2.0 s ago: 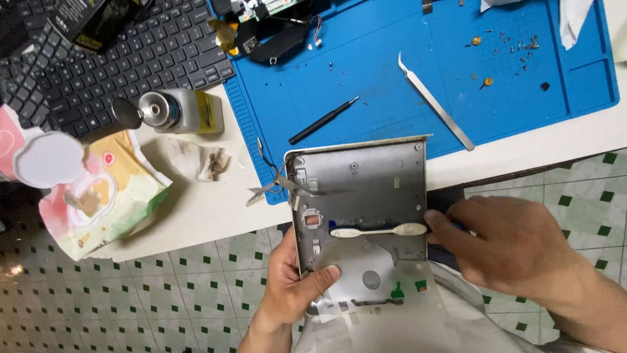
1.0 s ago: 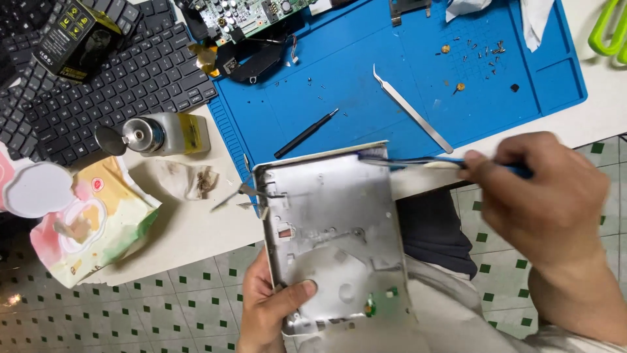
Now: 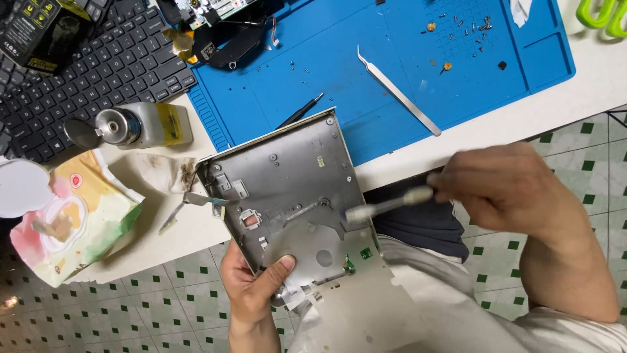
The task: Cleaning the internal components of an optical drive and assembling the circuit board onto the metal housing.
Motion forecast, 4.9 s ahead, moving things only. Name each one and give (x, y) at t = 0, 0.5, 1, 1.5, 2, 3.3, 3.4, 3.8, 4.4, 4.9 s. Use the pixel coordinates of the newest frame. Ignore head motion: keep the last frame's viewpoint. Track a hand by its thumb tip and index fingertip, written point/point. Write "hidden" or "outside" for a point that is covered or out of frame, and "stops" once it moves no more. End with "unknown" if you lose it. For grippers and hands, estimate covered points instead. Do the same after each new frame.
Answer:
silver metal drive housing: (291, 204) (292, 200) (317, 210) (339, 199) (339, 193) (340, 207) (335, 206) (338, 211) (312, 185) (304, 174)
blue and white toothbrush: (421, 194) (420, 200) (421, 168) (398, 158) (387, 166) (372, 185) (373, 200) (393, 196) (411, 168) (383, 255)
translucent plastic insulating sheet: (343, 289) (338, 287) (352, 287) (364, 274) (358, 270) (360, 293) (357, 295) (361, 299) (368, 279) (341, 252)
left hand: (289, 260)/(266, 218) (286, 254)/(263, 216) (305, 255)/(286, 215) (318, 244)/(304, 204) (318, 236)/(307, 195) (320, 252)/(307, 204) (317, 254)/(307, 211) (318, 257)/(308, 207) (302, 242)/(289, 210) (278, 225)/(276, 179)
right hand: (456, 177)/(432, 189) (463, 183)/(432, 194) (461, 162)/(434, 171) (433, 152)/(417, 149) (428, 165)/(405, 162) (400, 195)/(392, 174) (400, 206)/(393, 194) (440, 194)/(414, 192) (427, 175)/(435, 168) (379, 252)/(375, 234)

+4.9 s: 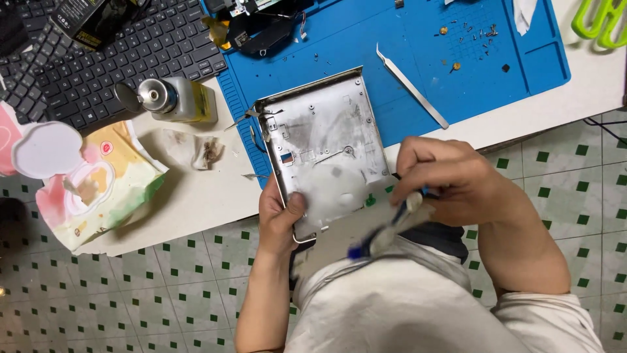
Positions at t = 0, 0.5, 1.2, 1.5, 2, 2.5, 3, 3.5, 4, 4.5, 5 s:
silver metal drive housing: (324, 152) (317, 147) (315, 146) (309, 140) (315, 143) (354, 167) (359, 167) (351, 180) (348, 198) (345, 200) (293, 229)
blue and white toothbrush: (400, 218) (454, 227) (483, 135) (509, 173) (533, 212) (480, 98) (471, 107) (440, 123) (420, 144) (414, 140) (403, 120)
translucent plastic insulating sheet: (358, 221) (379, 234) (375, 223) (383, 212) (390, 224) (364, 163) (358, 167) (349, 178) (346, 196) (344, 198) (291, 229)
left hand: (299, 195)/(295, 158) (278, 179)/(285, 154) (271, 176)/(286, 155) (265, 179)/(279, 155) (280, 190)/(289, 160) (301, 186)/(319, 161) (302, 187)/(326, 157) (325, 192)/(323, 183) (310, 177)/(312, 193) (310, 180)/(303, 172) (254, 222)/(249, 232)
right hand: (397, 215)/(393, 199) (424, 220)/(412, 217) (464, 166)/(407, 177) (418, 192)/(426, 198) (435, 205)/(432, 208) (406, 127)/(409, 125) (408, 141)/(425, 111) (392, 155)/(389, 138) (386, 172)/(377, 153) (379, 166)/(370, 155) (385, 135)/(386, 121)

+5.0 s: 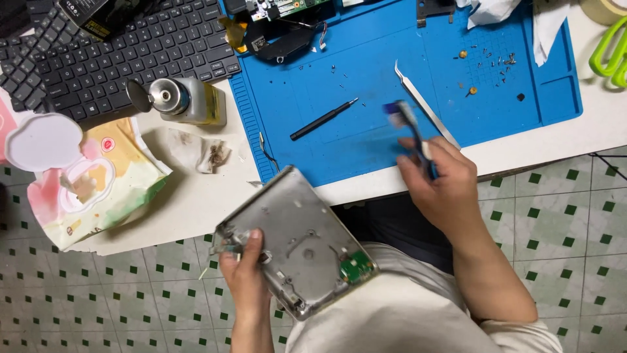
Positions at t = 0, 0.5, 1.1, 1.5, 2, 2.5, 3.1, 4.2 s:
silver metal drive housing: (296, 242) (286, 238) (300, 212) (313, 216) (350, 199) (401, 177) (335, 167) (336, 166)
blue and white toothbrush: (418, 145) (355, 98) (390, 59) (355, 120) (444, 162) (510, 143) (396, 123) (532, 162)
translucent plastic insulating sheet: (294, 242) (280, 238) (289, 214) (301, 220) (339, 204) (390, 184) (334, 173) (366, 172)
thin wire with grey tape: (266, 152) (266, 152) (266, 152) (266, 152) (266, 152) (266, 152) (240, 167) (427, 177)
left hand: (257, 234)/(250, 244) (242, 238)/(240, 244) (260, 233)/(254, 238) (291, 250)/(290, 259) (353, 246)/(341, 273) (283, 192)/(264, 184) (249, 192)/(248, 192) (396, 171)/(393, 188)
right hand: (399, 158)/(401, 144) (368, 111)/(366, 99) (378, 79)/(376, 66) (348, 136)/(351, 125) (410, 178)/(418, 150) (472, 160)/(471, 137) (396, 143)/(395, 124) (441, 167)/(438, 168)

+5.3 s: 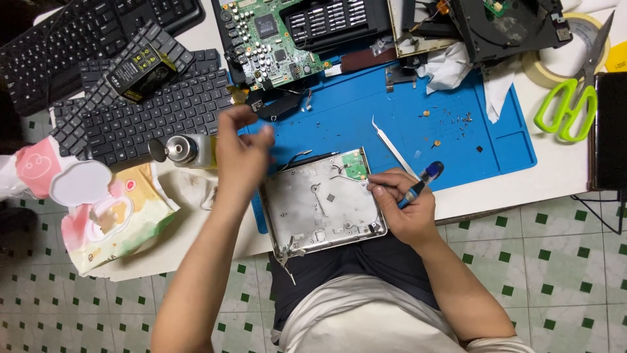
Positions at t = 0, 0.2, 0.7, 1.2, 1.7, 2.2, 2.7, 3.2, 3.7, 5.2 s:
blue and white toothbrush: (417, 188) (420, 189) (422, 188) (433, 189) (435, 204) (428, 212) (434, 222) (437, 233) (433, 233) (399, 214)
green main circuit board: (271, 45) (270, 43) (275, 38) (275, 90) (325, 191) (319, 200) (321, 205) (325, 206) (325, 210) (302, 231)
left hand: (267, 129)/(246, 111) (256, 93)/(244, 95) (261, 63)/(263, 71) (262, 146)/(253, 149) (307, 239)/(302, 236) (309, 247)/(306, 239) (311, 258)/(312, 245) (310, 256)/(311, 242) (310, 260)/(310, 247) (270, 237)/(312, 207)
right hand: (375, 186)/(369, 178) (377, 187)/(369, 181) (379, 187)/(370, 181) (382, 191)/(376, 180) (378, 227)/(374, 219) (372, 232)/(369, 231) (380, 241)/(373, 236) (377, 244)/(373, 235) (375, 246)/(371, 240) (363, 246)/(357, 239)

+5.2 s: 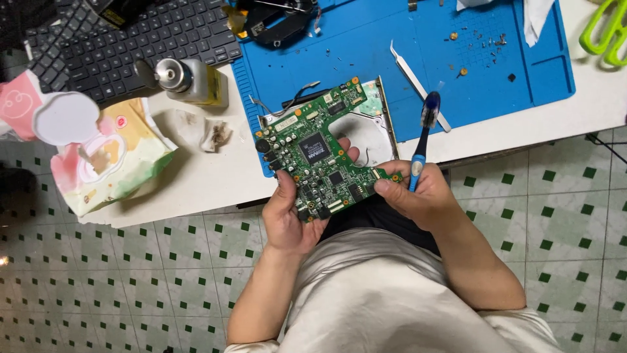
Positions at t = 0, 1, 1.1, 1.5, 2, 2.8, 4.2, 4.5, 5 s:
blue and white toothbrush: (421, 149) (240, 71) (227, 63) (227, 51) (229, 64) (373, 172) (443, 159) (415, 150) (402, 160)
green main circuit board: (319, 157) (238, 180) (227, 179) (219, 173) (223, 173) (290, 184) (326, 194) (328, 197) (333, 195)
left hand: (282, 167)/(327, 138) (197, 203)/(247, 157) (189, 202)/(239, 158) (179, 193)/(230, 152) (181, 197)/(235, 153) (255, 212)/(301, 163) (281, 211)/(349, 187) (285, 221)/(345, 190) (295, 217)/(356, 195)
right hand: (379, 185)/(373, 179) (264, 75)/(267, 72) (248, 63)/(256, 63) (254, 56)/(250, 51) (251, 67)/(252, 62) (386, 187)/(387, 176) (461, 162)/(460, 155) (450, 128)/(434, 138) (426, 135)/(418, 150)

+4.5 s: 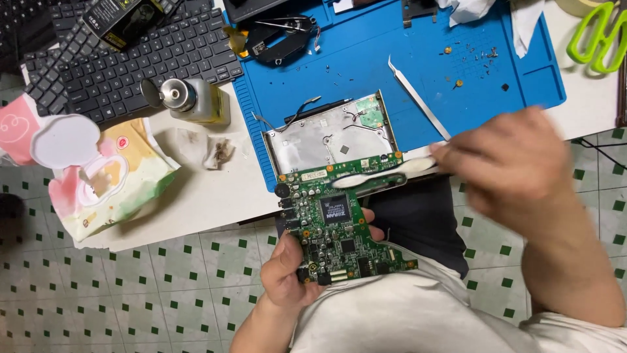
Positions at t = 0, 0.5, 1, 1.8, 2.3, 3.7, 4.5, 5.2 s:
blue and white toothbrush: (419, 167) (407, 177) (453, 165) (405, 180) (400, 190) (428, 161) (420, 199) (430, 147)
green main circuit board: (338, 218) (343, 216) (337, 217) (346, 211) (337, 206) (335, 204) (346, 221) (319, 177)
left hand: (297, 245)/(353, 209) (308, 240)/(364, 214) (311, 248)/(350, 212) (317, 236)/(356, 199) (305, 238)/(344, 196) (318, 246)/(328, 188) (331, 266)/(343, 199) (288, 216)/(318, 159)
right hand: (453, 145)/(438, 155) (429, 151)/(422, 167) (499, 146)/(469, 153) (423, 164)/(423, 169) (431, 189)/(418, 188) (445, 166)/(445, 162) (434, 197)/(439, 195) (443, 156)/(445, 147)

